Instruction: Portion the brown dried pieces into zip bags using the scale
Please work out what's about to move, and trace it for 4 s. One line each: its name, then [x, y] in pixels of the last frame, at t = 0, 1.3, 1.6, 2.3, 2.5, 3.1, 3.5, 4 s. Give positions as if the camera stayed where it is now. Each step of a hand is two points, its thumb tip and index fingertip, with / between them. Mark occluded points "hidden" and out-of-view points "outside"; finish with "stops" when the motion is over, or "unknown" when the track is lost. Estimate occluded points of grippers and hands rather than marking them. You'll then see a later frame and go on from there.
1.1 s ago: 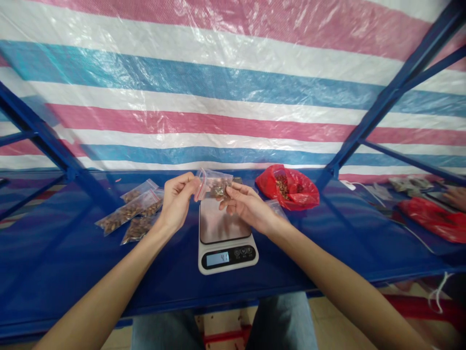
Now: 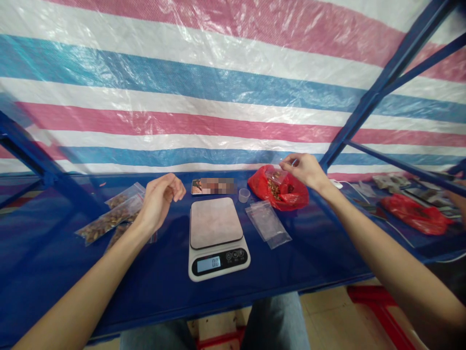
small clear zip bag: [276, 175] [281, 169] [263, 221] [262, 226] stops
small clear zip bag: [120, 214] [120, 214] [120, 214] [129, 211] [130, 210] [204, 196] [208, 206] [216, 205]
left hand: [178, 175]/[177, 192] [170, 172]/[169, 188] [172, 173]/[171, 189] [146, 211]/[142, 194] [142, 208]/[145, 202] [215, 190]/[211, 181] [213, 196]/[207, 177] [225, 198]/[216, 209]
right hand: [280, 165]/[281, 168] [300, 166]/[291, 165] [283, 259]/[265, 236] [263, 200]/[250, 190] [252, 186]/[242, 186] [211, 189]/[215, 199] [216, 201]/[220, 204] [216, 193]/[224, 201]

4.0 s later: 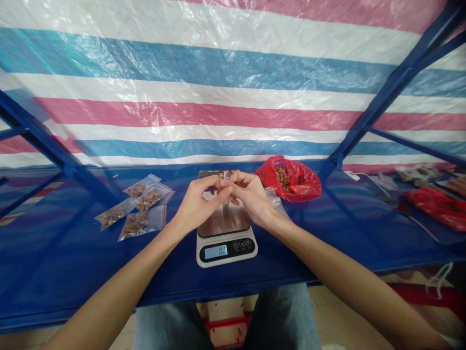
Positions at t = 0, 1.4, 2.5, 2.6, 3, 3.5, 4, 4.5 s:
small clear zip bag: [222, 193] [221, 199] [221, 190] [216, 191] [219, 181] [303, 167] [293, 173] [292, 172]
left hand: [231, 187]/[222, 199] [223, 186]/[220, 200] [215, 186]/[211, 197] [211, 181]/[215, 192] [204, 174]/[196, 192] [204, 173]/[201, 191] stops
right hand: [222, 182]/[230, 191] [221, 188]/[221, 196] [228, 181]/[232, 182] [231, 173]/[230, 164] [230, 176]/[224, 173] [305, 156]/[304, 154] [289, 156]/[288, 160] [300, 160]/[299, 166]

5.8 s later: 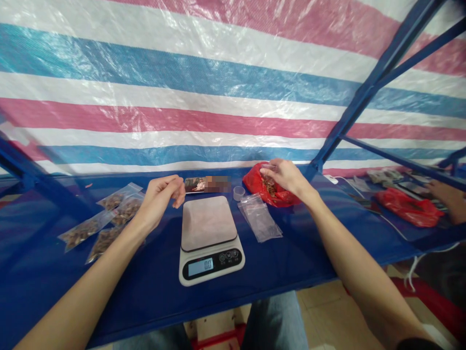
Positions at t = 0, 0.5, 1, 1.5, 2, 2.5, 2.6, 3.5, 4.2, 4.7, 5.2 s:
small clear zip bag: [268, 175] [271, 172] [279, 166] [252, 212] [261, 218] stops
small clear zip bag: [128, 208] [128, 208] [128, 208] [128, 208] [128, 208] [128, 208] [128, 207] [128, 198] [191, 160] [198, 167] [209, 156]
left hand: [184, 179]/[180, 197] [186, 179]/[180, 198] [186, 180]/[181, 198] [180, 177]/[177, 193] [181, 177]/[177, 193] [174, 174]/[172, 189] [167, 171]/[165, 187] [143, 190]/[134, 191] [206, 159]/[204, 120] [207, 163]/[206, 132] [211, 147]/[199, 163]
right hand: [263, 171]/[268, 174] [271, 166]/[272, 171] [282, 156]/[278, 156] [260, 239]/[246, 213] [280, 201]/[281, 202] [276, 186]/[272, 187] [271, 181]/[266, 180] [275, 171]/[266, 172] [194, 143]/[197, 140] [204, 162]/[206, 164] [206, 156]/[209, 159]

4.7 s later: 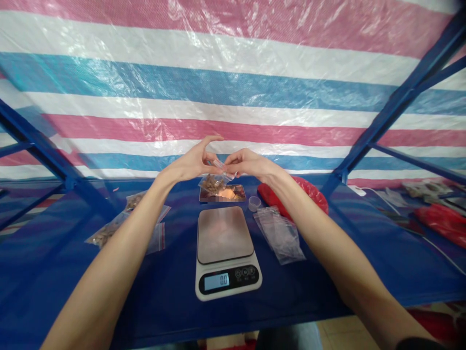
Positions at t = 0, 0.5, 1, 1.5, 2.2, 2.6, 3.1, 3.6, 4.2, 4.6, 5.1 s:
small clear zip bag: [216, 178] [227, 168] [225, 177] [223, 170] [221, 154] [279, 167] [304, 183] [294, 185] [293, 185] [305, 177] [280, 237]
left hand: [225, 175]/[224, 142] [230, 160]/[217, 173] [235, 165]/[232, 180] [219, 169]/[209, 178] [211, 143]/[202, 163] [196, 168]/[186, 190] [179, 188]/[171, 202] [177, 188]/[168, 201] [179, 189]/[169, 202] [178, 188]/[168, 202] [175, 187]/[165, 199]
right hand: [222, 173]/[223, 175] [225, 168]/[227, 170] [222, 170]/[228, 171] [226, 162]/[236, 165] [228, 154]/[223, 155] [286, 166]/[283, 162] [304, 170]/[309, 170] [297, 172]/[294, 176] [296, 171]/[297, 180] [315, 171]/[308, 170] [311, 243]/[273, 230]

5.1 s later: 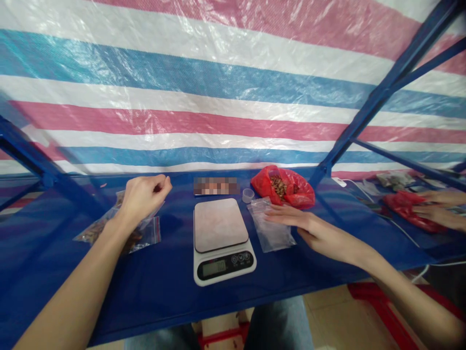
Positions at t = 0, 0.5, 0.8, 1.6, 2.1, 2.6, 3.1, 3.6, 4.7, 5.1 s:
small clear zip bag: [272, 224] [271, 237] stops
small clear zip bag: hidden hidden [152, 202] [219, 214] [227, 205] [233, 212] [233, 199] [226, 196] [285, 172] [287, 173]
right hand: [299, 228]/[266, 218] [262, 180]/[249, 182] [263, 182]/[252, 188] [228, 206]/[227, 209] [232, 208]/[239, 210] [225, 213]/[239, 212] [236, 194]/[250, 202] [236, 194]/[229, 189] [288, 162]/[286, 164] [286, 161]/[287, 165]

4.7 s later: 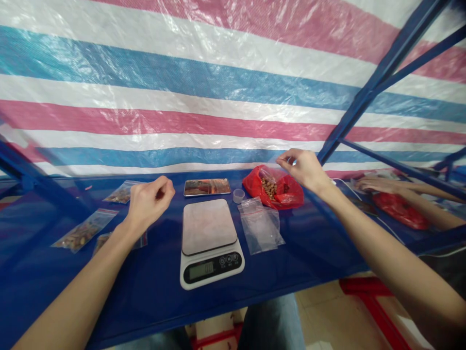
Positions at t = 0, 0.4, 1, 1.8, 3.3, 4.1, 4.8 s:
small clear zip bag: [274, 172] [276, 174] [253, 230] [251, 237] stops
small clear zip bag: [106, 242] [106, 242] [106, 242] [140, 208] [207, 209] [206, 209] [216, 182]
left hand: [170, 185]/[165, 197] [170, 185]/[165, 197] [163, 182]/[162, 192] [155, 203]/[158, 209] [216, 202]/[211, 210] [204, 201]/[200, 211] [185, 176]/[185, 190]
right hand: [278, 162]/[276, 164] [276, 162]/[277, 165] [257, 237]/[250, 222] [228, 195]/[219, 189] [213, 201]/[216, 207] [221, 191]/[222, 193] [232, 176]/[229, 175]

